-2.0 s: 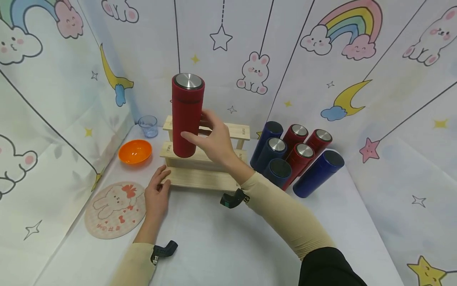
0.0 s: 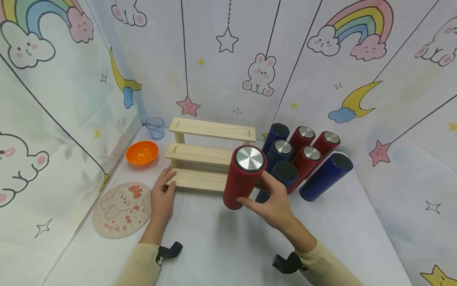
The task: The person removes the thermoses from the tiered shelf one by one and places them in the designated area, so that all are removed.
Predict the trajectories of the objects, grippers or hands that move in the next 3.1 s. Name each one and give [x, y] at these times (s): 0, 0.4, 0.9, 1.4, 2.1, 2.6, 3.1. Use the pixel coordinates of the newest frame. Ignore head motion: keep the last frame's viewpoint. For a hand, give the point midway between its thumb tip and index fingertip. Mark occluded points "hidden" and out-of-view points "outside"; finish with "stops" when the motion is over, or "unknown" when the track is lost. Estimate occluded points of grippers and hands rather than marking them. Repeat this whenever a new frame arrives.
red thermos with silver lid: [243, 177] [257, 186] [288, 199] [313, 198] [312, 192] [308, 195] [304, 194]
right hand: [243, 185] [257, 193] [288, 206] [312, 205] [313, 197] [309, 198] [307, 198]

